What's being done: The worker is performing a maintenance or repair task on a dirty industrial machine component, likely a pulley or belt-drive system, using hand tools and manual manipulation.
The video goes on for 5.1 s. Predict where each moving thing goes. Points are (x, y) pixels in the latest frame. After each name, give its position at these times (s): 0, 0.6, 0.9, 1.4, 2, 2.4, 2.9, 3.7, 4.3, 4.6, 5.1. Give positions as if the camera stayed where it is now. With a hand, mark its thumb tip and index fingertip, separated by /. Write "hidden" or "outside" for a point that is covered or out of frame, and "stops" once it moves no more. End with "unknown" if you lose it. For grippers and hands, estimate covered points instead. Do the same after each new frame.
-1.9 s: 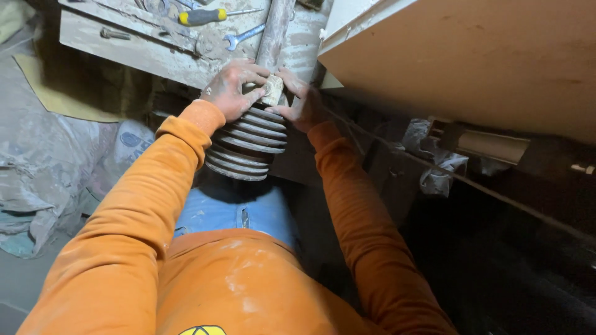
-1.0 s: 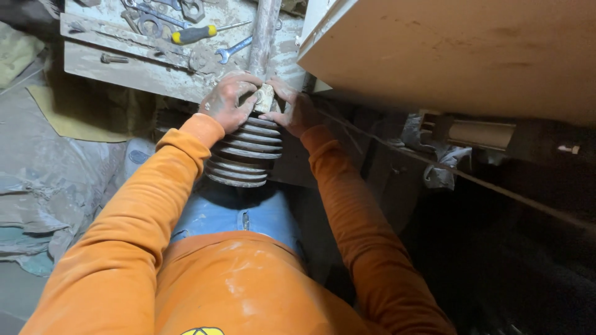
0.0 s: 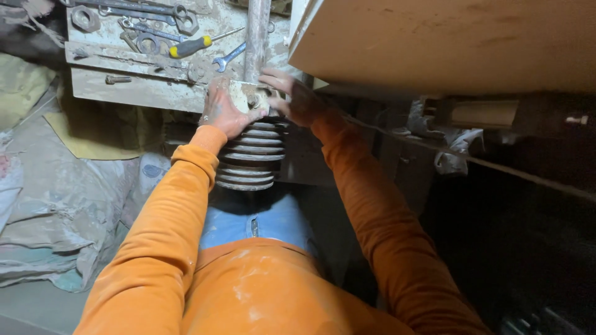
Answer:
left hand: (265, 115)/(226, 75) (262, 115)/(226, 78) (264, 117)/(224, 78) (267, 115)/(226, 76) (267, 112)/(225, 73) (254, 94)/(238, 102) (253, 105)/(241, 95) (257, 99)/(239, 99) (257, 99)/(246, 95) (259, 99)/(247, 95) (261, 99)/(252, 91)
right hand: (273, 101)/(262, 80) (251, 103)/(243, 99) (252, 106)/(250, 103) (277, 104)/(278, 80) (269, 118)/(263, 82) (267, 122)/(265, 82) (267, 123)/(264, 84) (265, 123)/(264, 84) (266, 121)/(265, 81) (266, 119)/(265, 83) (270, 118)/(265, 81)

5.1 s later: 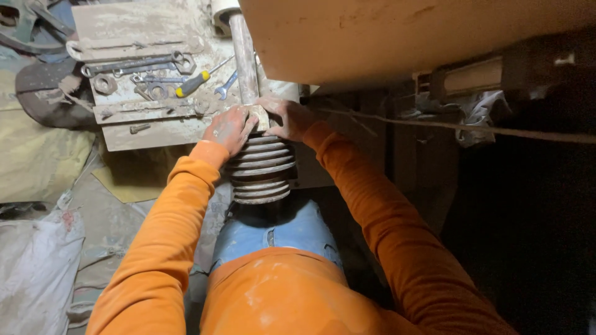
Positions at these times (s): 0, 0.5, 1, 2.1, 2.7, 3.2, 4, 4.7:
cream metal bearing housing cap: (252, 117) (250, 117) (249, 118) (252, 116) (241, 124) (239, 121) (209, 97) (209, 97)
left hand: (255, 120)/(247, 114) (254, 120)/(244, 116) (252, 116)/(240, 127) (254, 125)/(245, 110) (236, 126)/(220, 122) (253, 121)/(239, 116) (165, 207)/(167, 215) (96, 266)/(99, 270)
right hand: (268, 136)/(256, 103) (262, 136)/(260, 102) (265, 137)/(257, 103) (265, 135)/(257, 103) (256, 130)/(248, 114) (248, 127)/(255, 122) (253, 143)/(263, 132) (312, 226)/(320, 231)

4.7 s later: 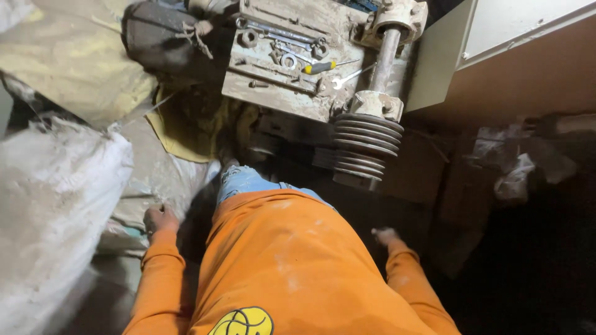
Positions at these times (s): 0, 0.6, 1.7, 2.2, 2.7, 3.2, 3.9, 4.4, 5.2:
dark hex-head bolt: (258, 86) (258, 86) (258, 86) (263, 80) (269, 73) (275, 67) (327, 76) (326, 79) (331, 100)
left hand: (168, 203)/(166, 209) (169, 131)/(163, 128) (186, 73)/(182, 66) (223, 93)/(224, 80) (231, 74)/(217, 66) (289, 57)/(284, 70) (223, 68)/(266, 44) (224, 75)/(264, 49) (227, 75)/(270, 56)
right hand: (371, 229)/(376, 236) (395, 116)/(406, 113) (372, 71)/(378, 71) (387, 84)/(392, 87) (310, 85)/(318, 87) (294, 65)/(308, 51) (339, 63)/(338, 73) (340, 66)/(328, 78) (342, 83)/(332, 93)

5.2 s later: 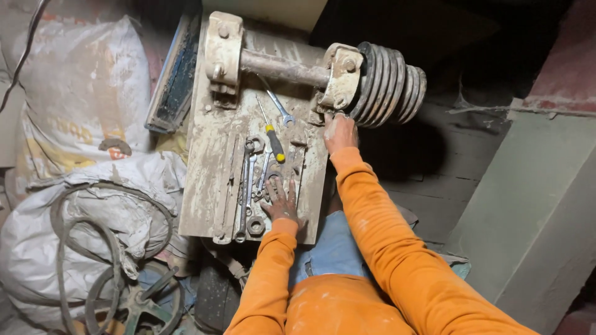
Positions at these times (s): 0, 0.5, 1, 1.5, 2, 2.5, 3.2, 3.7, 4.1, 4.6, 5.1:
cream metal bearing housing cap: (343, 77) (343, 77) (343, 77) (329, 102) (340, 101) (346, 95) (351, 91) (348, 91) (347, 89) stops
dark hex-head bolt: (332, 114) hidden hidden hidden (335, 144) (340, 135) hidden hidden hidden hidden hidden
left hand: (308, 221)/(290, 179) (308, 218)/(291, 176) (307, 217)/(292, 175) (335, 148)/(331, 136) (337, 139)/(331, 137) (345, 138)/(340, 134) (348, 131)/(350, 133) (344, 132)/(341, 135) (344, 132)/(343, 140) (339, 131)/(342, 137) (340, 127)/(343, 132)
right hand: (327, 115)/(334, 124) (323, 113)/(325, 121) (333, 110)/(319, 125) (341, 128)/(311, 121) (342, 122)/(321, 121) (342, 121)/(325, 116) (343, 119)/(327, 122) (343, 120)/(325, 123) (343, 121)/(324, 122) (342, 120)/(322, 120) (349, 121)/(326, 119)

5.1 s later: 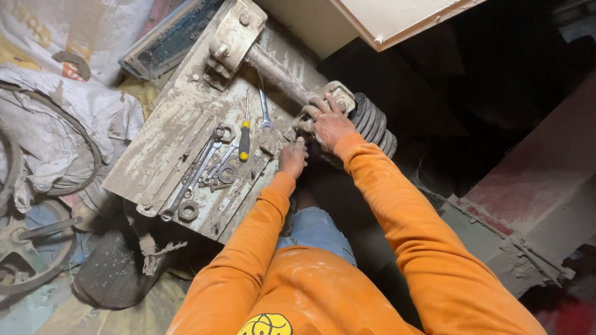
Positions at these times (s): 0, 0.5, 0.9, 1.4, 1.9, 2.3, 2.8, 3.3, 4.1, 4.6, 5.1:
cream metal bearing housing cap: (329, 105) (328, 104) (331, 107) (329, 109) (326, 119) (326, 122) (326, 120) (327, 116) (326, 114) (324, 109) (312, 109)
left hand: (303, 139)/(302, 144) (305, 144)/(301, 147) (298, 144)/(294, 135) (294, 144)/(284, 126) (267, 118)/(288, 117) (279, 112)/(286, 116) (280, 106)/(285, 120) (289, 138)/(296, 145) (294, 138)/(297, 147) (303, 146)/(294, 143) (221, 195)/(215, 188)
right hand: (320, 136)/(299, 125) (315, 129)/(297, 125) (320, 137)/(299, 127) (309, 130)/(291, 121) (320, 118)/(327, 89) (326, 111)/(332, 89) (328, 109)/(331, 90) (329, 110)/(332, 91) (332, 110)/(334, 91) (332, 109)/(333, 91) (310, 147)/(312, 146)

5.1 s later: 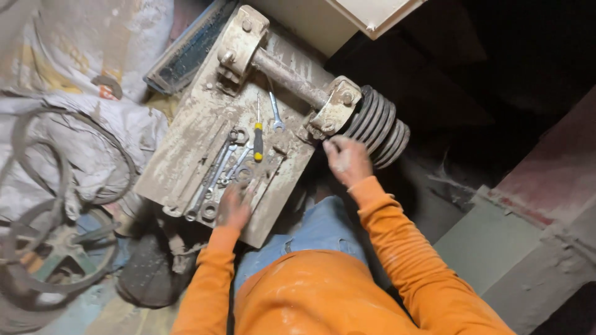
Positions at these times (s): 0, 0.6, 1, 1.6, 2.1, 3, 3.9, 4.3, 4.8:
cream metal bearing housing cap: (337, 106) (337, 106) (337, 106) (304, 81) (296, 81) (288, 64) (277, 67) (286, 67) (284, 70)
left hand: (251, 190)/(247, 185) (124, 323)/(119, 326) (117, 315)/(110, 308) (328, 112)/(299, 77) (340, 97)/(307, 53) (302, 81)/(316, 77) (291, 85)/(286, 63) (310, 79)/(292, 54) (306, 82)/(291, 60)
right hand: (329, 139)/(332, 139) (298, 145)/(298, 154) (305, 136)/(306, 146) (309, 104)/(284, 100) (348, 91)/(307, 62) (282, 97)/(295, 92) (286, 95)/(289, 91) (296, 91)/(285, 83) (268, 108)/(276, 108)

